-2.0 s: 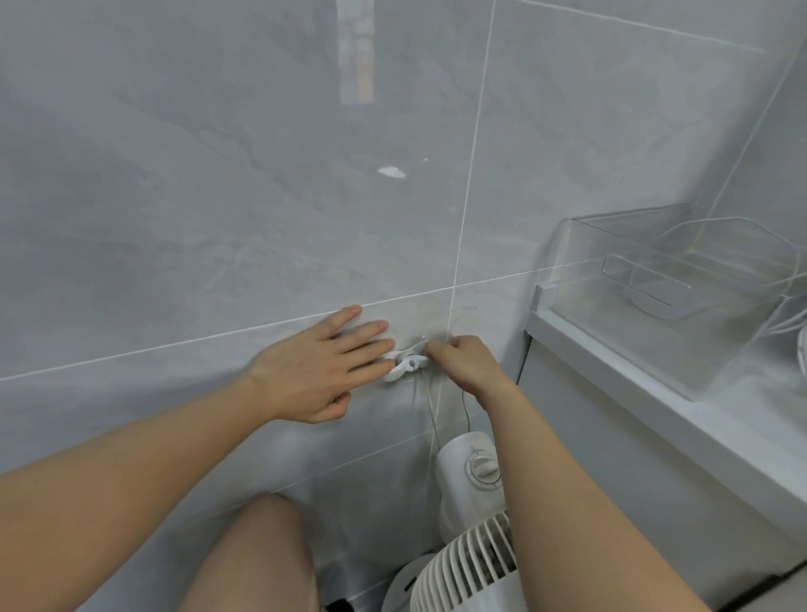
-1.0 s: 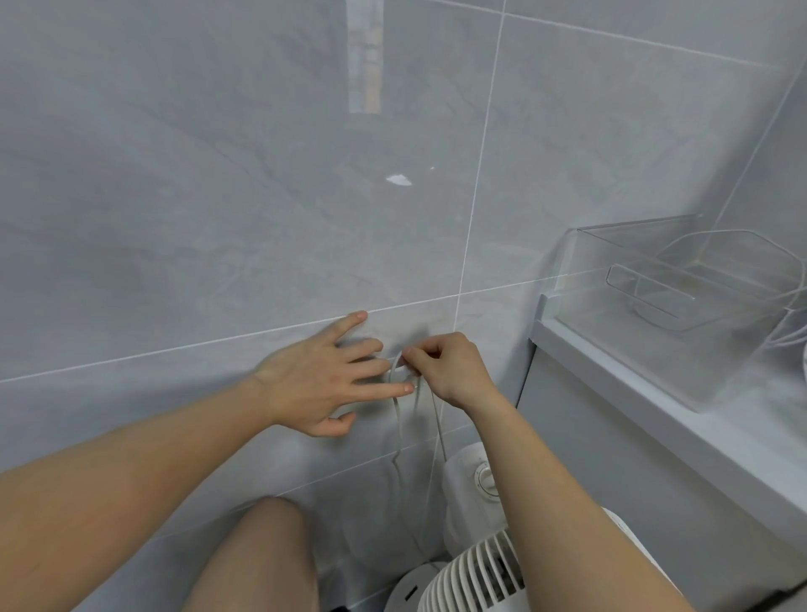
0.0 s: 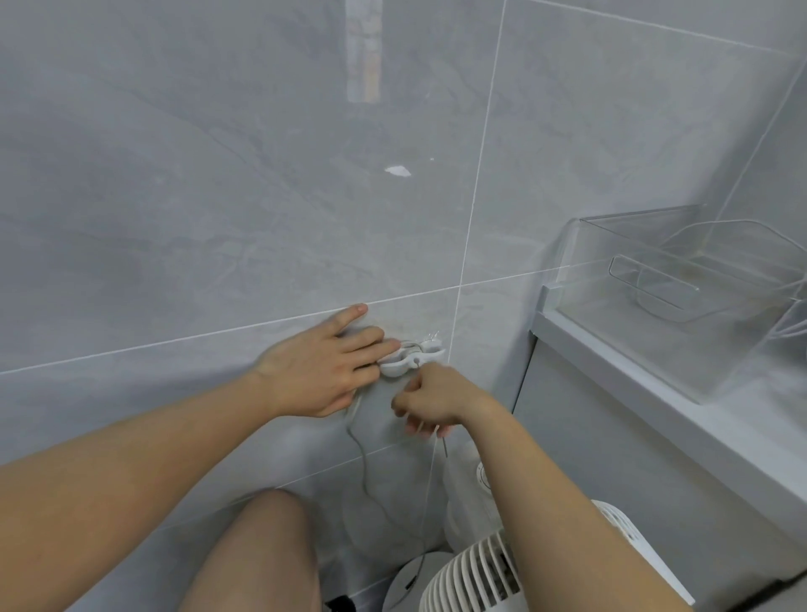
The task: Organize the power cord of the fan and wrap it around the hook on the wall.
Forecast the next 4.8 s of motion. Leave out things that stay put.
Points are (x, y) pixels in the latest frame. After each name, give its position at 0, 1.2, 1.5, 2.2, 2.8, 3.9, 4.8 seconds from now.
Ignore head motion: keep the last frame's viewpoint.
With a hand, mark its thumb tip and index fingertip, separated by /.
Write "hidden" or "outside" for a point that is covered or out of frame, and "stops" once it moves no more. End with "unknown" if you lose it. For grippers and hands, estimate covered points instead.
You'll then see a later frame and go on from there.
white fan power cord: (354, 406) (390, 419) (392, 418) (432, 376) (433, 353) (399, 350) (399, 413)
left hand: (354, 388)/(367, 357) (350, 408)/(398, 363) (350, 407)/(397, 362) (349, 398)/(394, 360) (351, 400)/(395, 358) (367, 353)/(370, 365) (393, 392)/(411, 405)
right hand: (400, 403)/(400, 414) (377, 411)/(401, 423) (380, 415)/(405, 422) (453, 380)/(459, 392) (444, 332)/(461, 340) (438, 341)/(451, 360) (429, 363)/(442, 385)

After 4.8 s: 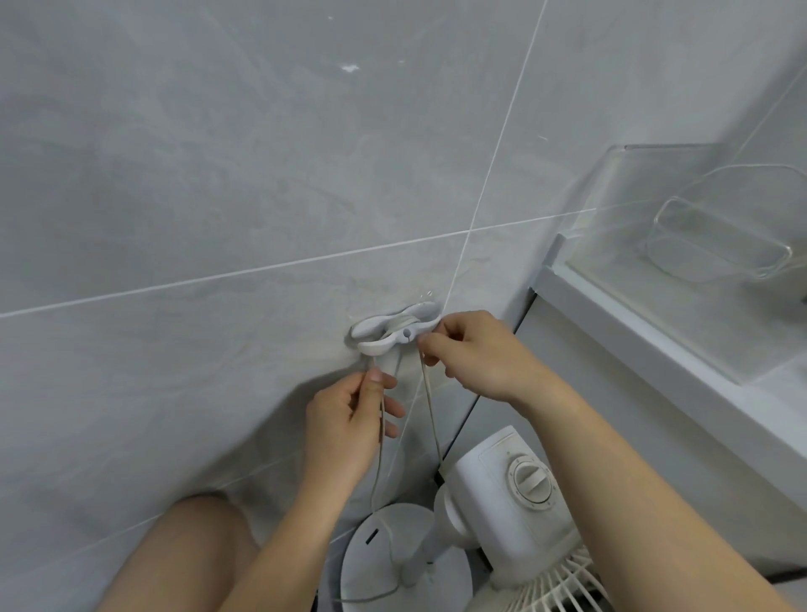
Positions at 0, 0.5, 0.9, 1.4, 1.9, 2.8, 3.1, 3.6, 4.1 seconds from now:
white fan power cord: (380, 397) (412, 379) (410, 396) (420, 354) (424, 367) (429, 308) (444, 342) (366, 317) (393, 324)
left hand: (371, 370)/(394, 387) (396, 351)/(424, 374) (395, 375)/(422, 397) (416, 386)/(428, 379) (418, 390)/(422, 356) (419, 392)/(433, 378) (423, 396)/(444, 362) (363, 364)/(376, 359) (390, 403)/(399, 387)
right hand: (421, 334)/(436, 361) (421, 343)/(427, 367) (393, 360)/(407, 388) (422, 346)/(437, 372) (419, 345)/(443, 372) (443, 272)/(440, 283) (422, 281)/(413, 279) (411, 284)/(410, 309) (417, 369)/(435, 388)

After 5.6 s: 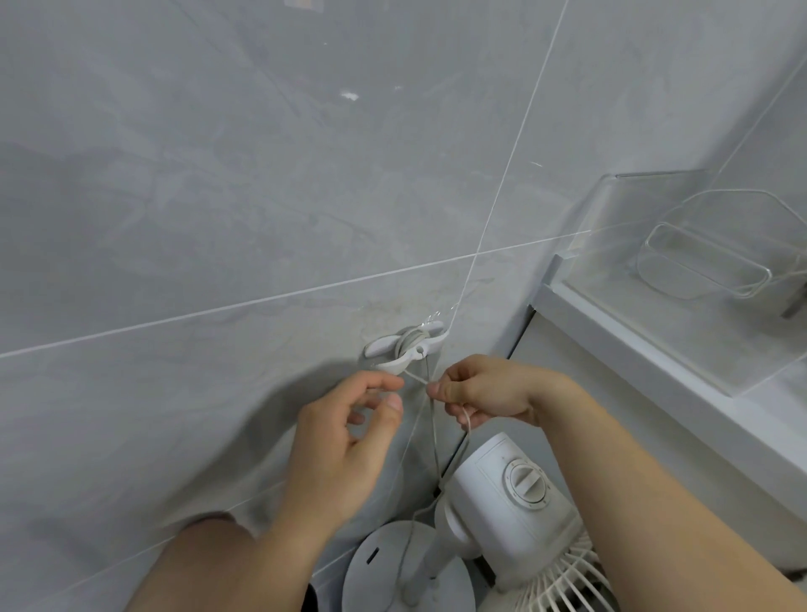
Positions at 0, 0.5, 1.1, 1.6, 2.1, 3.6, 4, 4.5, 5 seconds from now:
white fan power cord: (420, 376) (424, 367) (426, 348) (430, 350) (415, 335) (398, 341) (403, 377) (419, 367) (424, 372)
left hand: (393, 398)/(403, 390) (406, 401)/(415, 391) (420, 414)/(431, 402) (447, 435)/(451, 396) (453, 425)/(449, 375) (371, 409)/(359, 371) (420, 432)/(430, 404) (440, 439)/(459, 439) (405, 409)/(433, 394)
right hand: (424, 389)/(447, 407) (433, 355)/(448, 379) (460, 307)/(453, 333) (470, 308)/(461, 290) (439, 317)/(418, 293) (417, 395)/(398, 407) (389, 386)/(397, 405) (402, 374)/(430, 414) (439, 375)/(437, 402)

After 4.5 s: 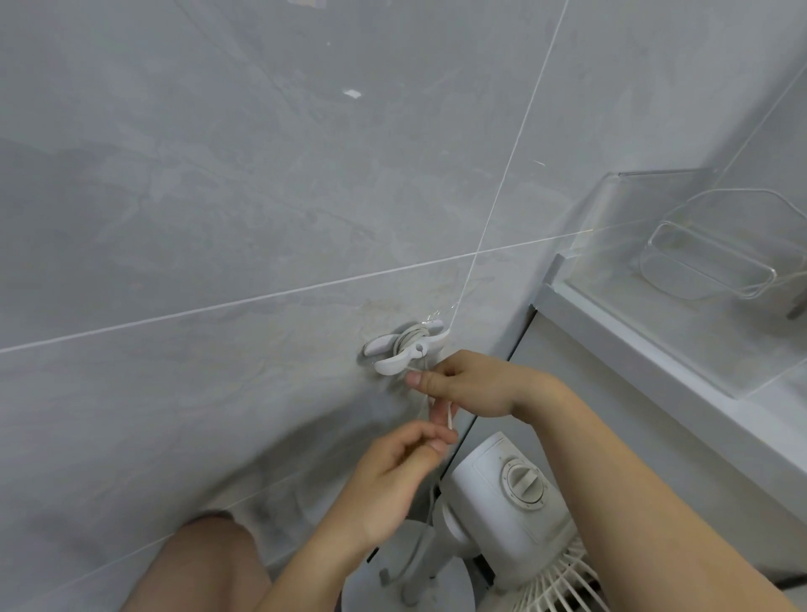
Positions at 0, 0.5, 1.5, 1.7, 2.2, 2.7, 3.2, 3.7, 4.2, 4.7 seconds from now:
white fan power cord: (419, 366) (423, 372) (418, 336) (418, 335) (416, 332) (418, 333) (403, 337) (403, 341) (406, 338) (412, 344)
left hand: (439, 439)/(459, 439) (403, 409)/(432, 393) (420, 431)/(447, 432) (417, 425)/(440, 418) (467, 421)/(482, 394) (491, 423)/(501, 385) (392, 378)/(398, 363) (379, 391)/(386, 373) (378, 405)/(378, 376) (419, 424)/(418, 373)
right hand: (402, 373)/(429, 413) (439, 375)/(436, 402) (459, 301)/(455, 331) (432, 322)/(459, 331) (443, 307)/(452, 342) (436, 321)/(421, 347) (440, 313)/(428, 350) (408, 411)/(409, 419) (404, 407)/(402, 414) (416, 411)/(417, 411)

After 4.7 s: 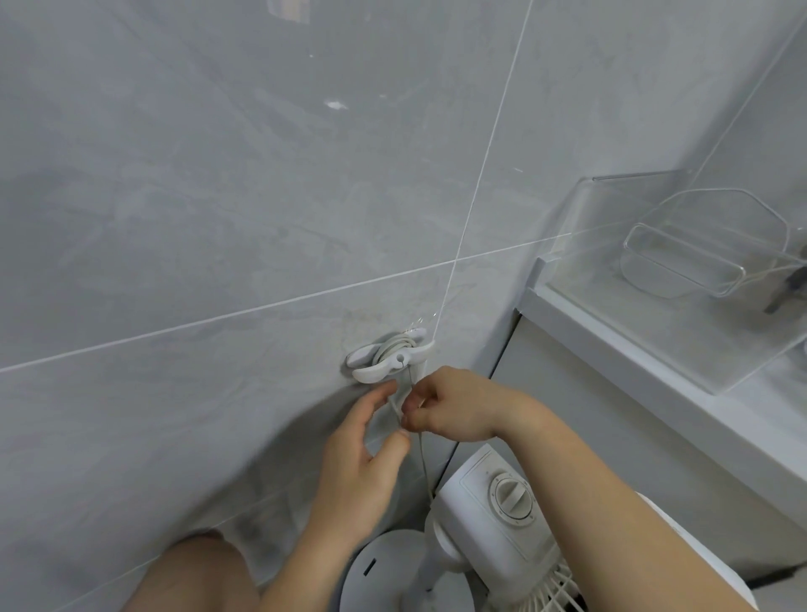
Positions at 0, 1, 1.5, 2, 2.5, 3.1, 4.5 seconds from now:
white fan power cord: (396, 353) (398, 346) (400, 344) (394, 346) (379, 345) (383, 350) (397, 348)
left hand: (403, 433)/(402, 382) (405, 432)/(402, 379) (408, 429)/(403, 376) (443, 445)/(456, 416) (376, 413)/(386, 403) (373, 414)/(374, 400) (416, 429)/(422, 400)
right hand: (402, 420)/(404, 420) (429, 351)/(474, 376) (437, 297)/(464, 341) (408, 327)/(409, 360) (389, 345)/(392, 358) (397, 348)/(399, 362) (423, 380)/(443, 414)

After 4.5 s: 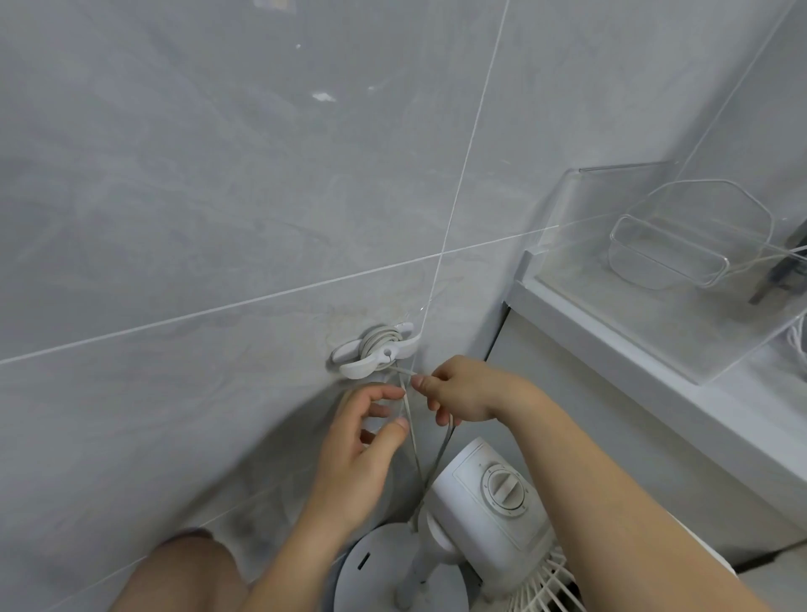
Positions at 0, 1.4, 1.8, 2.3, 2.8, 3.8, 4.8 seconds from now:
white fan power cord: (385, 343) (383, 336) (372, 339) (369, 347) (332, 354) (372, 344) (383, 340)
left hand: (403, 424)/(409, 395) (386, 440)/(405, 413) (432, 450)/(452, 398) (446, 446)/(453, 380) (298, 393)/(299, 414) (328, 394)/(362, 385) (342, 417)/(375, 415)
right hand: (411, 374)/(431, 408) (428, 297)/(435, 323) (400, 312)/(384, 343) (386, 317)/(372, 349) (412, 282)/(377, 348) (391, 415)/(387, 426) (412, 346)/(447, 376)

